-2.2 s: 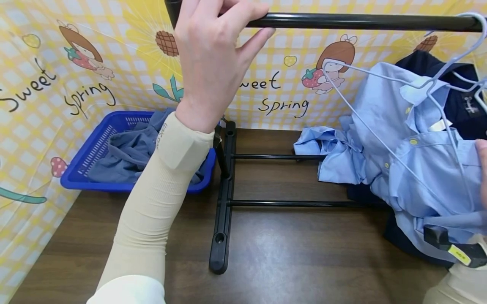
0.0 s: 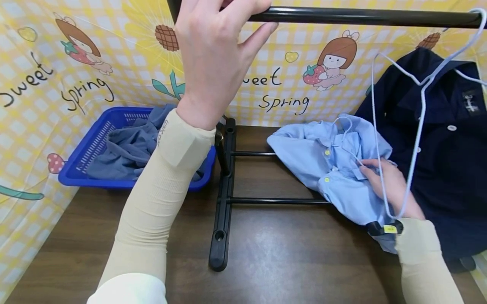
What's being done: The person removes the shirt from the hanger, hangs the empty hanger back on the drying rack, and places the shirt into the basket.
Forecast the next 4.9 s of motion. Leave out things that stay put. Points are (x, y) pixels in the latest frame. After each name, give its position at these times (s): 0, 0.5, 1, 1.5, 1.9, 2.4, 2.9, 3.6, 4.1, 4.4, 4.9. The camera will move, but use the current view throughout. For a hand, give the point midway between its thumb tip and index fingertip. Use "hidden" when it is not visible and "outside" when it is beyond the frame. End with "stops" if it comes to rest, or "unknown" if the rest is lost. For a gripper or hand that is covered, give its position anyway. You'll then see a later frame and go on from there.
light blue shirt: (339, 169) (314, 168) (298, 175) (304, 181) (287, 203) (272, 184) (267, 186) stops
light blue wire hanger: (344, 152) (320, 154) (308, 152) (326, 165) (305, 161) (279, 156) (261, 159) (253, 159) (255, 159) (251, 157) (249, 153)
left hand: (264, 5) (265, 6) (264, 5) (265, 6) (260, 11) (242, 98) (241, 162) (230, 159) (229, 158) (234, 156) (232, 151)
right hand: (352, 164) (324, 168) (315, 166) (338, 180) (324, 196) (297, 162) (286, 157) (295, 161) (296, 164) (293, 165) (298, 164)

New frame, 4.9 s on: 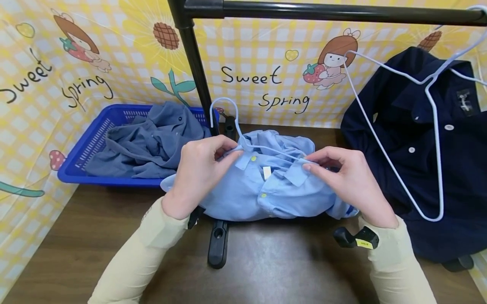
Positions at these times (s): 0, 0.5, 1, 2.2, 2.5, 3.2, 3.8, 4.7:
light blue shirt: (265, 182) (264, 181) (267, 182) (267, 181) (267, 181) (271, 182) (276, 191) (269, 195)
light blue wire hanger: (248, 152) (243, 151) (247, 156) (245, 150) (247, 147) (256, 147) (265, 162) (267, 170)
left hand: (232, 149) (222, 145) (228, 153) (225, 145) (228, 142) (238, 139) (253, 152) (255, 159)
right hand: (298, 163) (322, 170) (320, 179) (332, 177) (330, 178) (316, 177) (305, 151) (261, 147)

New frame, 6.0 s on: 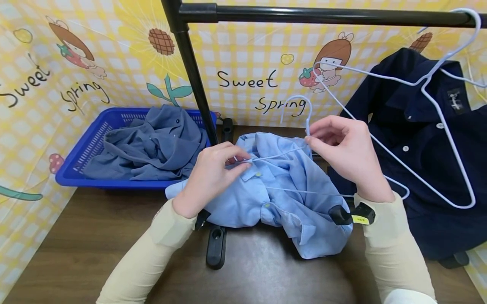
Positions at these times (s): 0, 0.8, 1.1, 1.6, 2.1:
light blue wire hanger: (307, 167) (338, 164) (364, 152) stops
left hand: (242, 163) (228, 157) (232, 157) (241, 126) (250, 51)
right hand: (299, 136) (340, 127) (368, 116) stops

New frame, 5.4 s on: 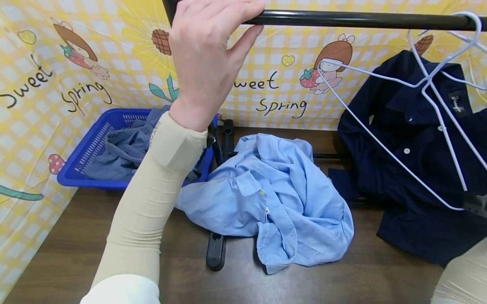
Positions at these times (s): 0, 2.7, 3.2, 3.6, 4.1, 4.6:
left hand: (254, 9) (253, 8) (253, 8) (253, 10) (259, 27) (275, 94)

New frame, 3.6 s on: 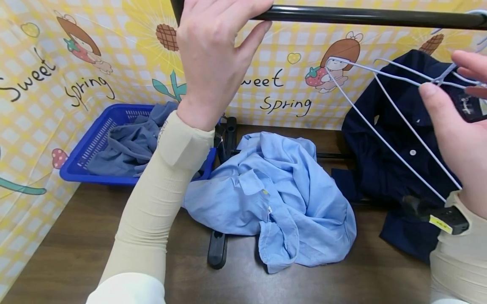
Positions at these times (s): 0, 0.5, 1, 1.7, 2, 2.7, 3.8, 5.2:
light blue shirt: (275, 199) (275, 199) (275, 199) (275, 199) (275, 199) (276, 185) (276, 197) (98, 84)
left hand: (262, 5) (268, 23) (282, 93) (272, 166) (267, 188) (256, 174) (254, 184) unknown

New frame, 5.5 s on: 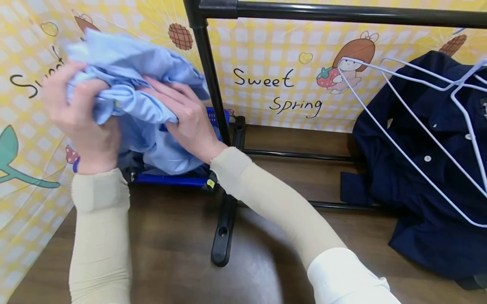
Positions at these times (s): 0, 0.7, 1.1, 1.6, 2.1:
light blue shirt: (141, 97) (161, 138) stops
left hand: (93, 85) (129, 121) (130, 116) (148, 142) (149, 141)
right hand: (142, 97) (167, 140) (158, 125) (159, 149) (159, 149)

